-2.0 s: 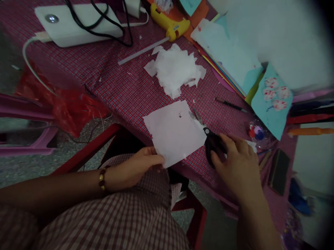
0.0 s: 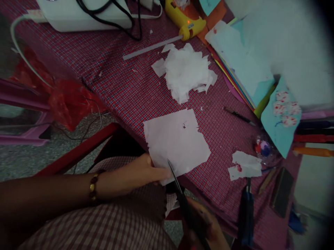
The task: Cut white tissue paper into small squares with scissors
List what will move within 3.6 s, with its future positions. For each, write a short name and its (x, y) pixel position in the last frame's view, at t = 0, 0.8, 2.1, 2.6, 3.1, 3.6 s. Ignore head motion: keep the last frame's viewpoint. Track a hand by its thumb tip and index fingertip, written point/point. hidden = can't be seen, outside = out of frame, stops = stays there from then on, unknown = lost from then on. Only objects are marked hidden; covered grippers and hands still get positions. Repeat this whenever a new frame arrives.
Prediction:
black-handled scissors: (182, 199) (179, 193) (179, 184) (173, 177) (172, 176) hidden
left hand: (170, 175)/(172, 171) (165, 173)/(165, 178) (157, 164)/(162, 161) (158, 164)/(164, 161) (150, 145)/(153, 154) (149, 148)/(148, 160)
right hand: (190, 226)/(179, 199) (199, 230)/(171, 190) (196, 212)/(168, 190) (193, 209)/(170, 179) (187, 205)/(171, 178) unknown

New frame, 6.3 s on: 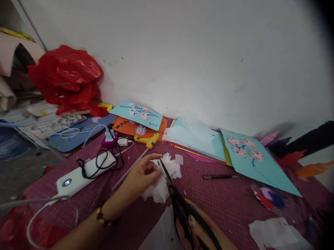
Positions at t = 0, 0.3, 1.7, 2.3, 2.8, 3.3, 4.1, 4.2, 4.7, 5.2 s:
black-handled scissors: (175, 194) (178, 189) hidden hidden (173, 199) (173, 200) (198, 182) (192, 185) (189, 191) (221, 204)
short white tissue strip: (157, 174) (150, 181) (151, 169) (151, 167) (153, 172) (154, 174) hidden hidden hidden hidden
left hand: (164, 171)/(162, 158) (159, 172)/(157, 169) (160, 179)/(160, 179) (153, 168)/(148, 173) (161, 176)/(152, 179) (158, 177)/(153, 180) (146, 159)/(148, 156) (144, 157)/(146, 153) (159, 169)/(158, 158) (166, 165)/(166, 166)
right hand: (186, 217)/(170, 213) (190, 209)/(176, 206) unknown

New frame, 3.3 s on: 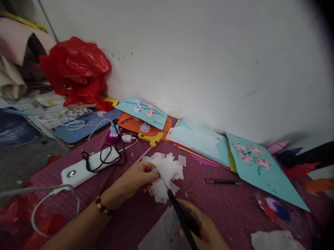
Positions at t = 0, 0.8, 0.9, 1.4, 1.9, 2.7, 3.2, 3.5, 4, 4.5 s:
black-handled scissors: (174, 201) (201, 186) (195, 189) (192, 195) (225, 211) (225, 226) stops
white tissue sheet with a small red spot: (164, 233) (164, 233) (164, 233) (164, 233) (164, 233) (176, 237) (176, 243) outside outside outside
left hand: (161, 177)/(155, 180) (150, 157)/(152, 154) (148, 155)/(150, 151) (163, 169)/(162, 158) (170, 165)/(170, 166) outside outside outside outside outside
right hand: (176, 227)/(168, 203) (216, 198)/(197, 194) (214, 201)/(194, 197) (220, 221)/(190, 216) outside/(220, 224) unknown

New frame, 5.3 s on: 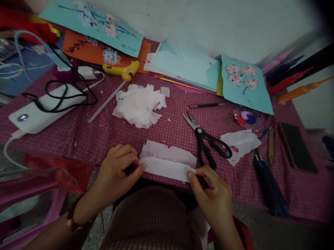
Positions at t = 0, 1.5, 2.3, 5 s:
black-handled scissors: (201, 134) (201, 134) (201, 134) (199, 226)
white tissue sheet with a small red spot: (168, 162) (168, 161) (167, 158) (166, 147)
left hand: (142, 161)/(138, 168) (135, 159)/(142, 153) (163, 194)/(174, 177) (170, 177)/(174, 172)
right hand: (191, 172)/(193, 181) (204, 183)/(199, 178) (187, 197)/(178, 181) outside/(195, 240)

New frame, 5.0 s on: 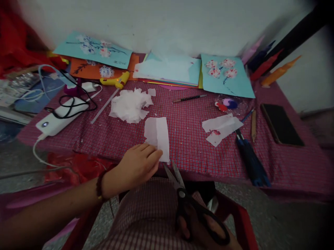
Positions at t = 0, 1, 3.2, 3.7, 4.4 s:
black-handled scissors: (184, 198) (174, 190) (171, 180) stops
white tissue sheet with a small red spot: (157, 138) (156, 137) (157, 139) (158, 143) (159, 146)
left hand: (157, 159)/(160, 156) (156, 159)/(157, 158) (156, 161)/(161, 160) (159, 167)/(165, 165) (158, 170)/(165, 168)
right hand: (205, 217)/(182, 212) (191, 206)/(172, 199) (185, 195)/(163, 187) (186, 190)/(167, 184) (184, 191)/(165, 185)

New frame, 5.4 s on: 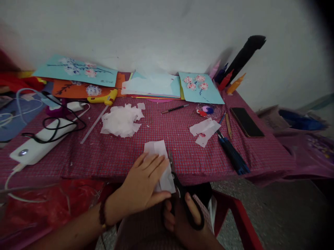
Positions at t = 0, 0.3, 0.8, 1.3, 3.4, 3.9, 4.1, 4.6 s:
black-handled scissors: (175, 182) (174, 178) (171, 169) (171, 168) hidden hidden hidden (140, 122)
white tissue sheet with a small red spot: (159, 165) (158, 165) (156, 163) (157, 164) (146, 157) stops
long white tissue strip: hidden hidden hidden hidden (163, 161) (132, 107) (123, 105) (119, 105)
left hand: (170, 193)/(168, 164) (165, 177)/(160, 155) (164, 177)/(162, 155) (163, 177)/(161, 157) (155, 138)/(154, 138) (116, 100)/(110, 99) (108, 101)/(104, 94) (109, 97)/(104, 100)
right hand: (187, 193)/(170, 204) (186, 190)/(170, 190) (183, 182)/(167, 183) (178, 179)/(165, 193) unknown

